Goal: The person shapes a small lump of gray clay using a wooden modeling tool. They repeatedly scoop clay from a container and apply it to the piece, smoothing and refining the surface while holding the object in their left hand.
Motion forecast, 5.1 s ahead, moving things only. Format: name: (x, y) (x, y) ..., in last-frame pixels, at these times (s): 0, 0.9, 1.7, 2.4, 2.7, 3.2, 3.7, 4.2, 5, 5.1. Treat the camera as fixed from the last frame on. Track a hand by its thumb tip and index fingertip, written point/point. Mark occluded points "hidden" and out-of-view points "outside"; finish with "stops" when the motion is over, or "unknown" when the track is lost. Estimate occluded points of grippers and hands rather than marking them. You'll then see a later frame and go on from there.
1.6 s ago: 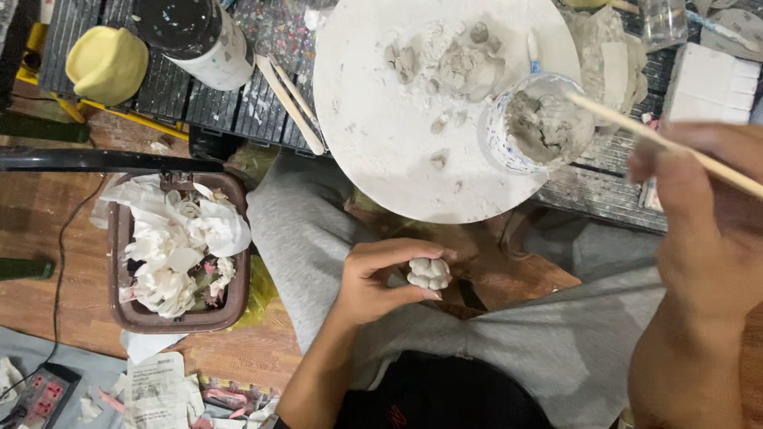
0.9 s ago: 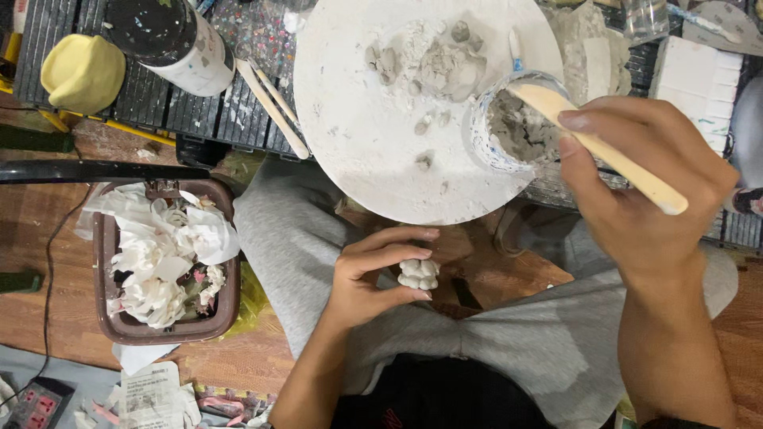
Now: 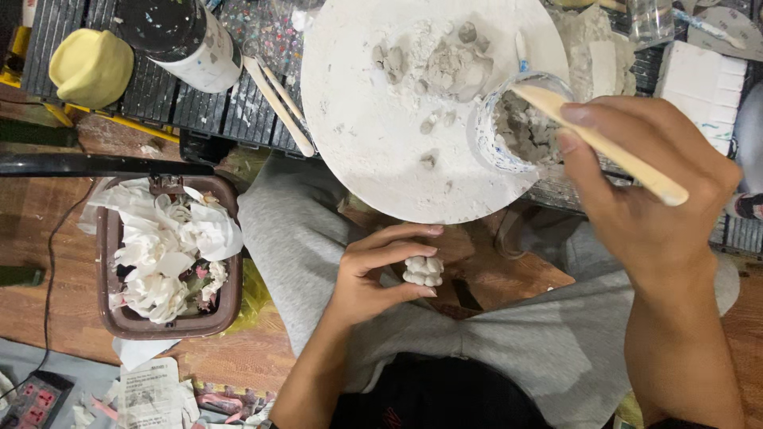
small lumpy gray clay piece: (423, 271) (423, 267) (418, 263) (446, 311) (446, 317) (448, 316) (448, 317) (452, 322) (442, 305) (444, 302)
wooden modeling knife: (600, 143) (641, 196) (623, 180) (571, 306) (565, 307) (567, 313) (590, 343) (587, 364) (656, 187) (617, 165)
left hand: (433, 295)/(433, 250) (432, 290)/(432, 246) (431, 284)/(425, 240) (450, 325)/(443, 282) (459, 331)/(446, 286) (462, 327)/(448, 285) (460, 332)/(445, 290) (460, 333)/(450, 295) (454, 315)/(439, 280) (456, 314)/(442, 277)
right hand: (568, 131)/(574, 114) (633, 205)/(647, 186) (594, 174)/(600, 164) (574, 302)/(553, 303) (572, 301)/(546, 302) (580, 307)/(553, 309) (591, 335)/(573, 323) (580, 363)/(572, 346) (632, 206)/(636, 187) (606, 170)/(609, 151)

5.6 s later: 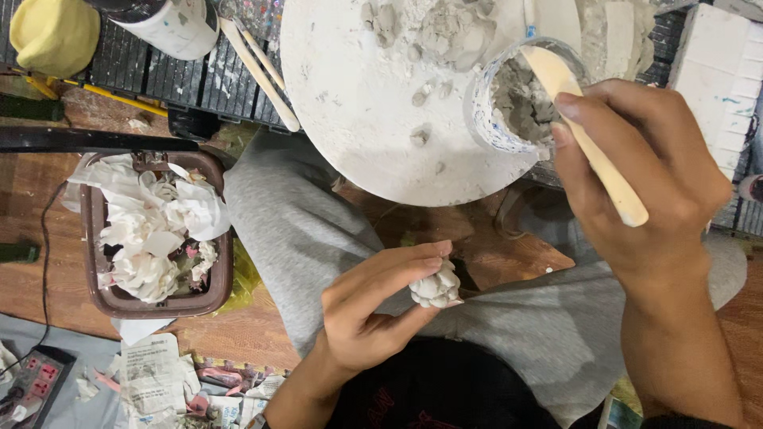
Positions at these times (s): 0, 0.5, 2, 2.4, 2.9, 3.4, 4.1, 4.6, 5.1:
small lumpy gray clay piece: (435, 286) (437, 282) (479, 231) (470, 232) (472, 269) (472, 274) (475, 285) (477, 291) (480, 303)
wooden modeling knife: (585, 135) (586, 136) (569, 154) (634, 185) (597, 265) (590, 268) (619, 370) (615, 370) (621, 371)
left hand: (450, 298)/(436, 261) (454, 297)/(439, 259) (492, 254)/(487, 206) (478, 251)/(472, 206) (472, 283)/(476, 247) (472, 287)/(476, 255) (482, 299)/(470, 263) (481, 299)/(474, 269) (480, 313)/(479, 276)
right hand: (566, 126)/(570, 107) (565, 127)/(572, 108) (541, 148)/(548, 120) (598, 165)/(610, 149) (611, 260)/(579, 266) (603, 257)/(572, 266) (612, 357)/(598, 332) (608, 352)/(598, 332) (612, 371)/(595, 354)

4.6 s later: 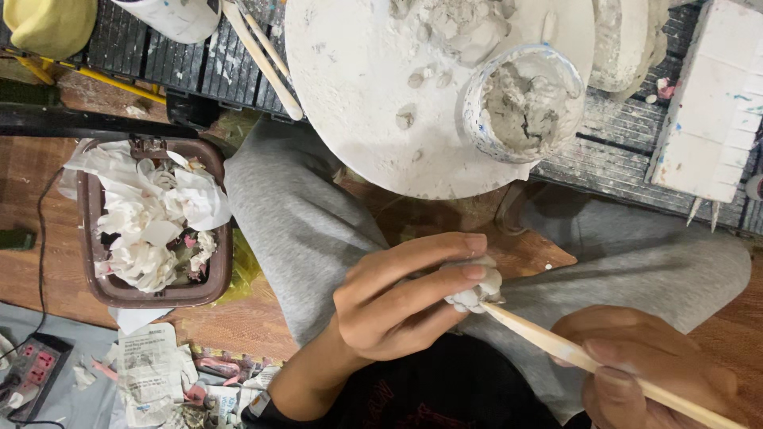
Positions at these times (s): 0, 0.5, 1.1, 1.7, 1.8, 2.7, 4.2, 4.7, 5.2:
small lumpy gray clay piece: (476, 287) (478, 300) (477, 304) (472, 305) (471, 305) (476, 312) (469, 334) (470, 351) (470, 341)
wooden modeling knife: (614, 373) (621, 374) (614, 379) (557, 368) (555, 368) (625, 364) (610, 392) (596, 382) (577, 397)
left hand: (479, 296)/(472, 265) (478, 310)/(478, 272) (482, 314)/(477, 273) (482, 324)/(472, 274) (480, 324)/(471, 273) (478, 324)/(477, 285) (468, 373)/(484, 297) (459, 386)/(485, 309) (466, 375)/(483, 304)
right hand: (607, 354)/(598, 334) (611, 374)/(595, 356) (638, 403)/(605, 367) (565, 418)/(567, 374) (567, 415)/(569, 377) (626, 350)/(608, 325) (639, 426)/(622, 396) (615, 420)/(592, 382) (591, 417)/(590, 403)

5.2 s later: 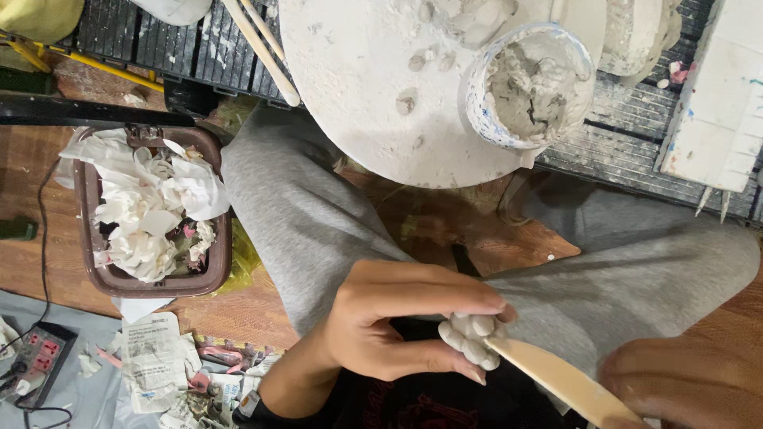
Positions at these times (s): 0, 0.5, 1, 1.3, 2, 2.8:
small lumpy gray clay piece: (473, 337) (481, 340) (482, 319) (483, 318) (483, 325) (499, 319)
wooden modeling knife: (582, 392) (560, 392) (546, 380) (538, 379) (582, 396) (554, 380)
left hand: (470, 372)/(487, 300) (484, 356)/(478, 313) (490, 350)/(479, 319) (495, 352)/(480, 321) (497, 354)/(488, 339) (500, 341)/(488, 329)
right hand: (596, 413)/(595, 398) (598, 407)/(588, 391) (570, 414)/(579, 384) (564, 416)/(577, 386) (625, 405)/(613, 394) (581, 425)/(590, 385)

